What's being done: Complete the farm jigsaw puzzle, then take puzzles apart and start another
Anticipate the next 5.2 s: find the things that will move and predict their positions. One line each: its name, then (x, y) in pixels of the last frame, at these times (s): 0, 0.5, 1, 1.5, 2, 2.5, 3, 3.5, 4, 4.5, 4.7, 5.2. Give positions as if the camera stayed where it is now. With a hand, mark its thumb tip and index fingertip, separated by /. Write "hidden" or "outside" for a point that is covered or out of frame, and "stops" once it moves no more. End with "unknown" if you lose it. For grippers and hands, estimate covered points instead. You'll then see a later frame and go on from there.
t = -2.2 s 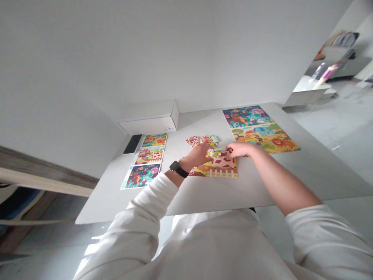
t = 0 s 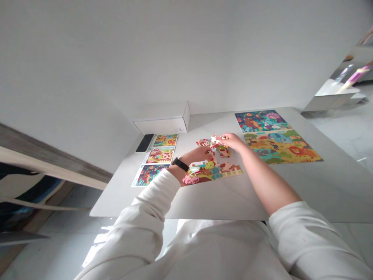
pile of farm puzzle pieces: (209, 143) (209, 143) (209, 143) (220, 147) (219, 146) (219, 146) (219, 146) (217, 146) (213, 146) stops
left hand: (210, 157)/(211, 157) (212, 156)/(210, 157) (213, 155)/(209, 157) (217, 144)/(216, 147) (217, 147)/(216, 149) (216, 146)/(216, 149) (216, 141)/(215, 144) (211, 136)/(209, 135) (197, 152)/(197, 145) (194, 177)/(197, 170) (197, 179)/(199, 169) (201, 180)/(205, 164)
right hand: (220, 143)/(221, 143) (221, 147)/(226, 147) (226, 148)/(226, 146) (223, 143)/(220, 142) (227, 143)/(225, 140) (224, 141)/(224, 138) (226, 140)/(224, 139) (226, 158)/(226, 153) (223, 152)/(224, 150) (231, 172)/(229, 165) (233, 177)/(228, 165) (237, 179)/(235, 170)

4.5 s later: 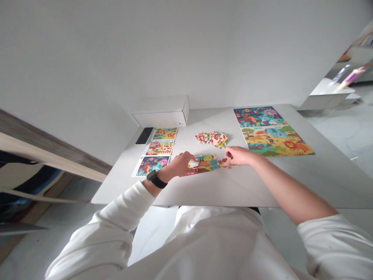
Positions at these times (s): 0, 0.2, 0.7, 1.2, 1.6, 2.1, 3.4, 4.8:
assembled farm puzzle section: (207, 163) (208, 163) (211, 164) (212, 165) (208, 165) (202, 165) (202, 166) (214, 168)
left hand: (192, 169)/(195, 162) (196, 171)/(198, 162) (199, 171)/(203, 157) (200, 171)/(205, 152) (198, 167)/(203, 155) (197, 161)/(203, 153) (193, 151)/(192, 143) (189, 158)/(186, 155)
right hand: (228, 165)/(226, 158) (230, 169)/(226, 158) (234, 170)/(232, 162) (232, 168)/(232, 164) (230, 162)/(231, 158) (211, 137)/(216, 138) (218, 167)/(216, 157) (222, 171)/(218, 164)

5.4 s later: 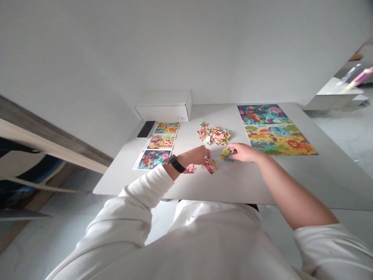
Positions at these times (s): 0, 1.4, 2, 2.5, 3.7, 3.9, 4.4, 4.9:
left hand: (207, 165)/(209, 159) (184, 174)/(186, 167) (199, 149)/(205, 140) (213, 130)/(210, 122) (212, 139)/(214, 127) (208, 133)/(211, 127) (213, 132)/(212, 124) (206, 127)/(208, 125)
right hand: (229, 158)/(225, 152) (217, 131)/(218, 124) (236, 132)/(236, 123) (222, 142)/(219, 134) (220, 142)/(218, 133) (224, 139)/(220, 133) (225, 124)/(224, 123) (211, 137)/(205, 134)

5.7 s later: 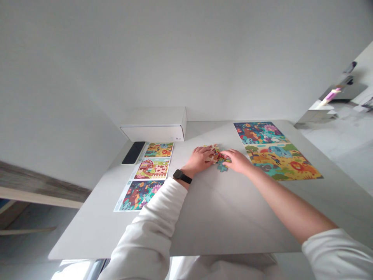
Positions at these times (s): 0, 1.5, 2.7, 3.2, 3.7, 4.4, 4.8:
pile of farm puzzle pieces: (217, 156) (210, 154) (209, 130) stops
yellow safari animal puzzle: (282, 161) (282, 161) (282, 161) (282, 161) (286, 160) (216, 179) (213, 179)
left hand: (214, 163)/(216, 154) (210, 165)/(210, 147) (204, 137)/(205, 128) (235, 147)/(238, 143) (268, 165)/(266, 159) (199, 190)/(205, 180) (198, 155)/(196, 153)
right hand: (224, 163)/(219, 154) (214, 161)/(212, 149) (214, 136)/(213, 126) (200, 196)/(185, 183) (258, 177)/(257, 159) (241, 157)/(239, 154) (221, 158)/(221, 155)

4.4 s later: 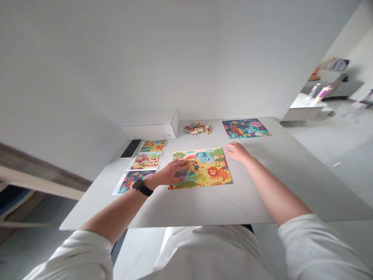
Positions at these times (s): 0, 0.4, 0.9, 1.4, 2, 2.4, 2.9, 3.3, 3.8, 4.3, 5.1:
yellow safari animal puzzle: (201, 169) (199, 170) (199, 172) (199, 169) (196, 160) (193, 155) (198, 165) stops
left hand: (185, 178)/(191, 170) (187, 149)/(185, 148) (191, 151)/(187, 153) (188, 149)/(190, 149) (184, 143)/(189, 144) (180, 143)/(187, 142) (184, 142)/(189, 140) (190, 147)/(192, 145) (202, 160)/(204, 156) (214, 154)/(214, 157) (208, 149)/(205, 147)
right hand: (225, 150)/(224, 148) (207, 152)/(208, 150) (210, 154)/(211, 152) (211, 151)/(212, 150) (211, 143)/(215, 143) (216, 144)/(217, 141) (210, 139)/(214, 139) (205, 141)/(205, 141) (221, 162)/(224, 158) (222, 157)/(222, 154) (211, 161)/(211, 149)

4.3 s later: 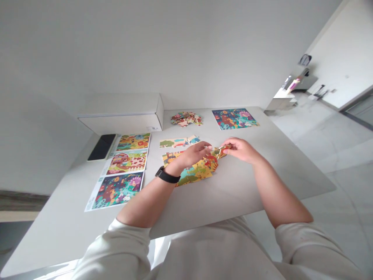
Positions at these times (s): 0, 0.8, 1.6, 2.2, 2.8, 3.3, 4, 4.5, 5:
yellow safari animal puzzle: (197, 165) (195, 164) (194, 165) (192, 160) (192, 162) stops
left hand: (214, 150)/(212, 151) (205, 144)/(201, 141) (209, 161)/(209, 158) (204, 169)/(203, 170) (194, 154)/(196, 150) (190, 164)/(189, 155) (192, 166)/(193, 159) (196, 158)/(197, 152) (202, 151)/(201, 145)
right hand: (222, 152)/(221, 148) (210, 157)/(207, 143) (218, 154)/(218, 149) (217, 147)/(218, 143) (210, 155)/(208, 149) (207, 161)/(201, 154) (206, 163)/(203, 157) (201, 165)/(199, 161) (207, 163)/(209, 165)

